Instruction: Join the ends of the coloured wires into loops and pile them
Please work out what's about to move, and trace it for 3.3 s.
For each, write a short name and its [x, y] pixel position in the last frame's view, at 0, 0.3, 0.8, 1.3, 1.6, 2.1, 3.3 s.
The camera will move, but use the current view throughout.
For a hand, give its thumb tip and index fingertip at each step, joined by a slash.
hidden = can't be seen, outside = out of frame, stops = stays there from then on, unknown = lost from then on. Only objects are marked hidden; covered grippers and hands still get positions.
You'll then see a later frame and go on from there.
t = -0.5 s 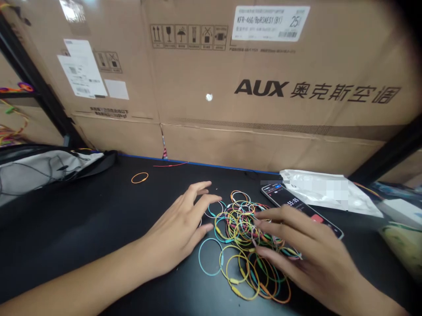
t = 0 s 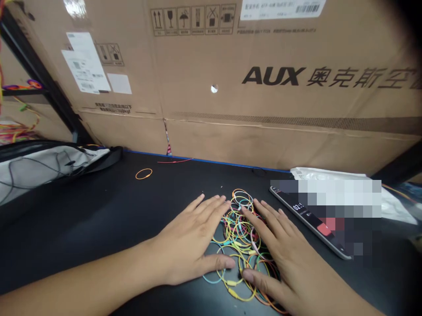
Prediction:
orange wire loop: [144, 174] [144, 174] [157, 175] [190, 196] [197, 205] hidden hidden
pile of coloured wire loops: [241, 246] [238, 244] [236, 244] [236, 243] [235, 243] [227, 238] [232, 238]
left hand: [242, 272]/[231, 206] [218, 223]/[212, 181] [190, 195]/[187, 174] [202, 221]/[202, 180] [215, 253]/[212, 191] [233, 271]/[226, 199] [233, 272]/[231, 203]
right hand: [241, 266]/[240, 211] [247, 250]/[248, 202] [254, 255]/[252, 207] [249, 279]/[251, 207] [242, 297]/[242, 213] [227, 286]/[229, 207] [236, 254]/[234, 205]

